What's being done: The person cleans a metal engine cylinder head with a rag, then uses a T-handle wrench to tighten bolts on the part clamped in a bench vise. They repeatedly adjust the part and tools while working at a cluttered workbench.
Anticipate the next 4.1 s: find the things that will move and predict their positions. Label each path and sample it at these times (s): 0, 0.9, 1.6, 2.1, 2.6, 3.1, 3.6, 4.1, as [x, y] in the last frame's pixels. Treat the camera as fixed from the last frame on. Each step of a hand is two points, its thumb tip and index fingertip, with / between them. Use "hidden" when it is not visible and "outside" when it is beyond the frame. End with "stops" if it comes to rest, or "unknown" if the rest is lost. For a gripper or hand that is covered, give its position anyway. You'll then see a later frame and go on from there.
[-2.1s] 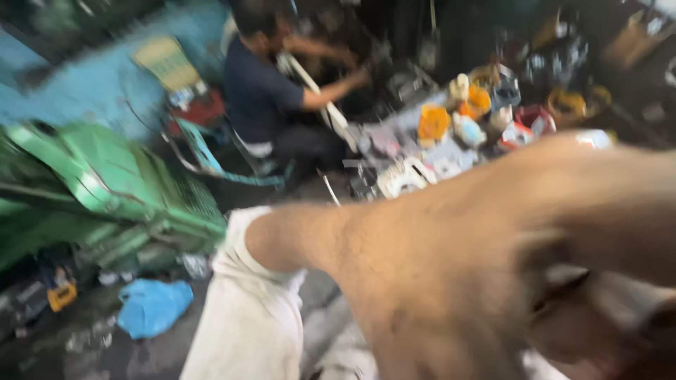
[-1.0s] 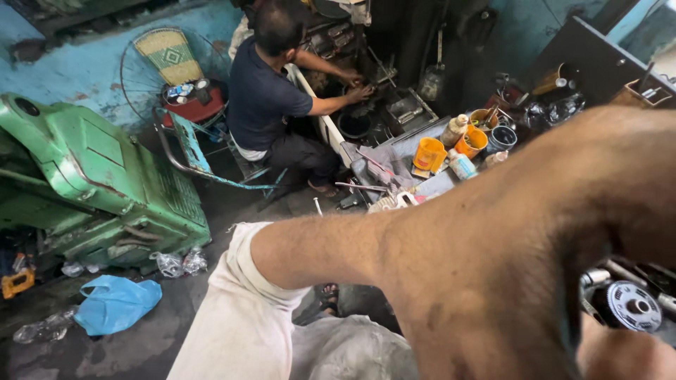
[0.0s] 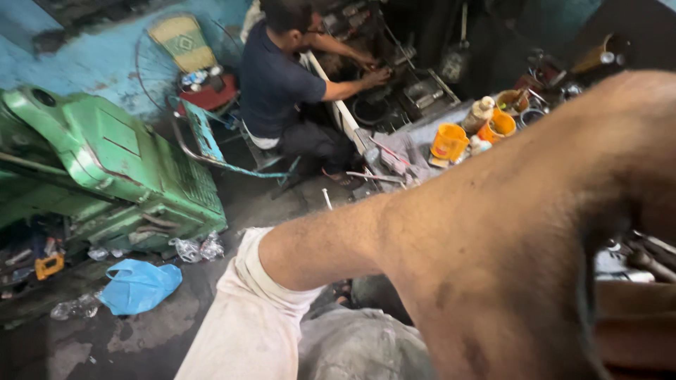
metal T-handle wrench: hidden hidden hidden hidden hidden [484, 287] [484, 287] [474, 273]
right hand: [646, 342]/[653, 332] [653, 361]/[670, 357] outside [665, 366]/outside [625, 338]/[653, 342] [558, 268]/[568, 262] [449, 299]/[450, 291] [467, 274]/[483, 264]

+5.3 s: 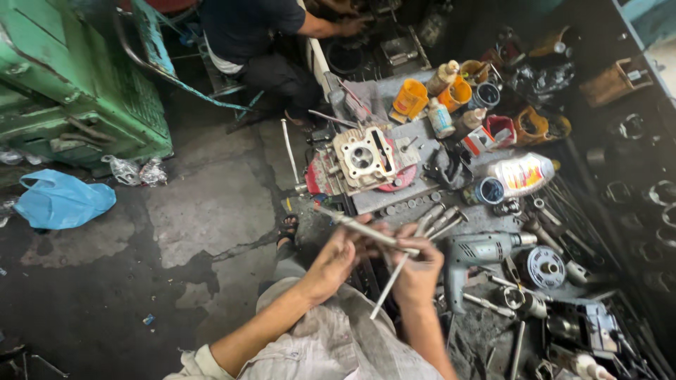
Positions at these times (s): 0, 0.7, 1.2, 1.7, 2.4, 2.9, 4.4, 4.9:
metal T-handle wrench: [382, 240] [362, 203] [383, 188] [365, 139] [378, 157] [357, 112] [379, 162] [377, 157]
left hand: [350, 242]/[366, 225] [360, 202]/[366, 188] [343, 156]/[345, 136] [348, 170]/[357, 158] [356, 177]/[367, 169] [350, 169]/[352, 172] [403, 115]/[402, 111] [310, 192]/[311, 198]
right hand: [390, 250]/[399, 239] [367, 228]/[362, 211] [381, 211]/[382, 190] [392, 198]/[368, 170] [384, 194]/[383, 192] [459, 158]/[478, 129] [433, 208]/[425, 206] [416, 240]/[432, 227]

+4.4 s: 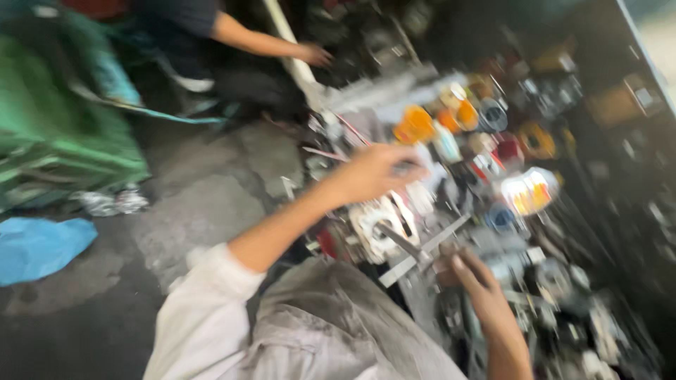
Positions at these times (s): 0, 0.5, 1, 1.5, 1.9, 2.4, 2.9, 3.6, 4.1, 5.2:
metal T-handle wrench: [408, 246] [408, 245] [408, 245] [408, 245] [408, 245] [406, 244] [391, 277] [417, 248] [399, 241] [423, 253]
left hand: [421, 178]/[418, 169] [327, 257]/[328, 261] [340, 228]/[342, 234] [327, 236]/[330, 240] [299, 241]/[304, 246] [406, 274]/[386, 273] [374, 311]/[362, 256] [457, 204]/[451, 192] [406, 280]/[384, 272] [490, 207]/[483, 203]
right hand: [454, 258]/[442, 248] [429, 267]/[443, 253] [415, 298]/[418, 286] [455, 212]/[457, 208] [438, 183]/[433, 177] [473, 256]/[450, 220] [415, 280]/[417, 267] [476, 260]/[451, 246] [420, 278]/[401, 224] [459, 246]/[418, 243]

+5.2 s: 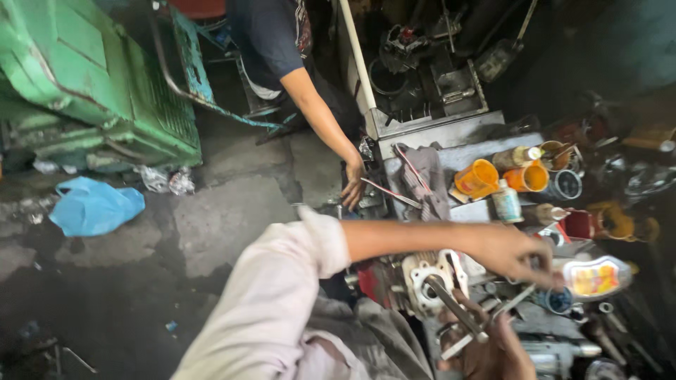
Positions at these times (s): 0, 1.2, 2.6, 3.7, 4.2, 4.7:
metal T-handle wrench: [465, 317] [460, 324] [436, 336] [432, 327] [466, 348] outside
left hand: [555, 291]/[543, 281] [547, 339]/[534, 343] outside/[404, 326] [397, 366]/[390, 339] [549, 342]/[531, 335] [470, 210]/[470, 205]
right hand: [507, 321]/[459, 303] [479, 310]/[456, 298] [453, 344]/[458, 319] [455, 347]/[458, 304] [464, 329]/[447, 339] outside

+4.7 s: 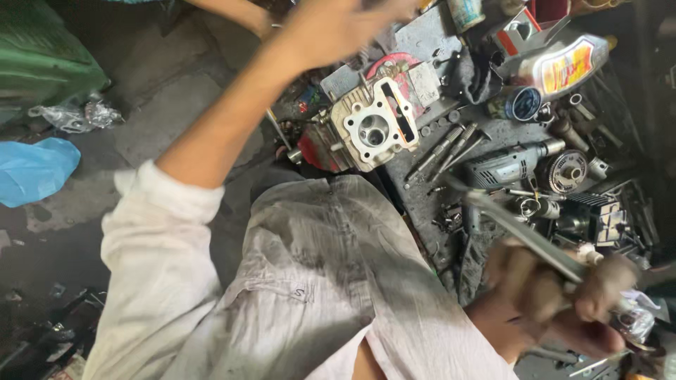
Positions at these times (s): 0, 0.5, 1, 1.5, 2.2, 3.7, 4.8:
metal T-handle wrench: [539, 243] [557, 160] [510, 181] [536, 201] [537, 188] [481, 199] [466, 227]
left hand: [405, 15]/[407, 10] [274, 151]/[276, 149] [350, 135]/[336, 107] [342, 127]/[347, 119] [316, 108]/[299, 85] [358, 92]/[382, 44] [446, 224]/[448, 208]
right hand: [611, 321]/[577, 270] [534, 201]/[555, 168] [504, 215]/[521, 176] [517, 222]/[544, 195] [511, 212]/[536, 191] [499, 214]/[484, 200] [532, 289]/[529, 246]

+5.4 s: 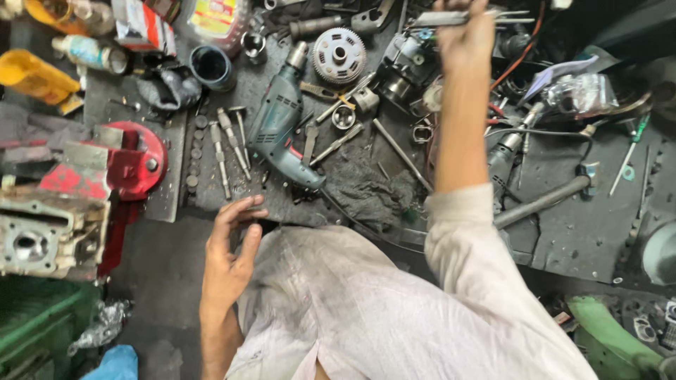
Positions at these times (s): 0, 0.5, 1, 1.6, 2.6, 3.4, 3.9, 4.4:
dark grey greasy rag: [364, 190] [364, 190] [373, 220] [180, 225] [180, 239] [413, 163] [408, 163] [408, 163]
left hand: [258, 226]/[252, 199] [233, 245]/[222, 224] [300, 258]/[286, 216] [248, 239]/[263, 218] [221, 256]/[241, 229] [234, 258]/[260, 241] [255, 228]/[270, 216] [28, 265]/[20, 263]

